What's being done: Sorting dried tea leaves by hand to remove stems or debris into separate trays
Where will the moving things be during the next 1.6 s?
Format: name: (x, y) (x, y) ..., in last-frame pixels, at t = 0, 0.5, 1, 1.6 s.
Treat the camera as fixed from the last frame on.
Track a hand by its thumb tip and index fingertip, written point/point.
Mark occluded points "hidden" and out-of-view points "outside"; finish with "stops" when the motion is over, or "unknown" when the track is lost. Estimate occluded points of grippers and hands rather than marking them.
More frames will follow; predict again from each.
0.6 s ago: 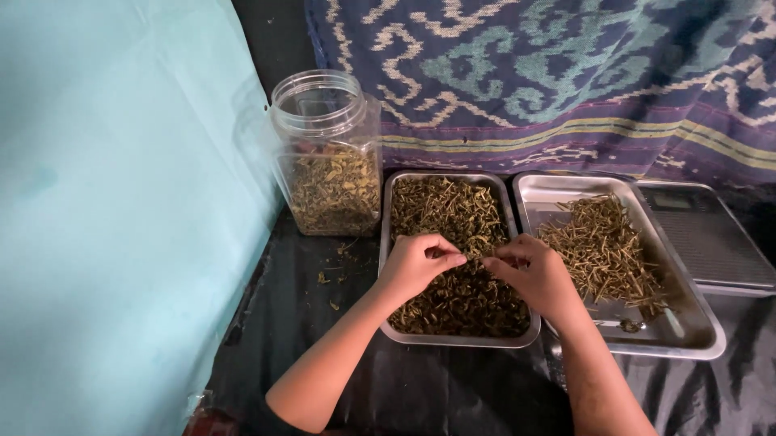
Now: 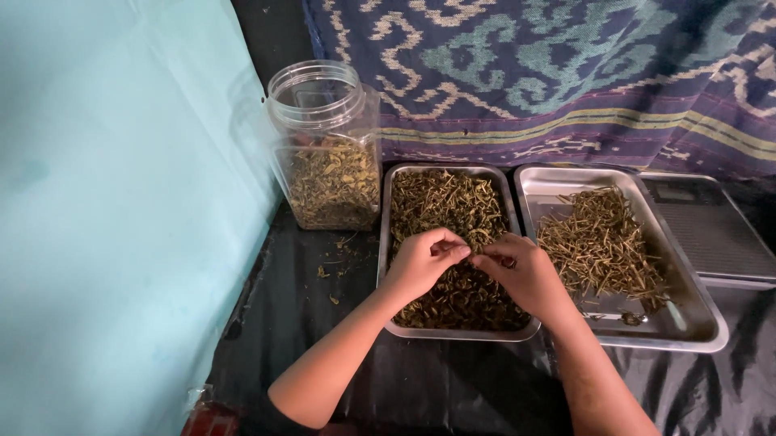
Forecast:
dried tea leaf piece: (470, 254) (473, 253) (448, 236) (293, 77)
left hand: (468, 249)/(467, 250) (480, 259)/(469, 256) (453, 238)/(449, 234) (304, 71)/(300, 92)
right hand: (475, 253)/(478, 250) (475, 265)/(485, 264) (462, 271)/(477, 253) (473, 277)/(483, 243)

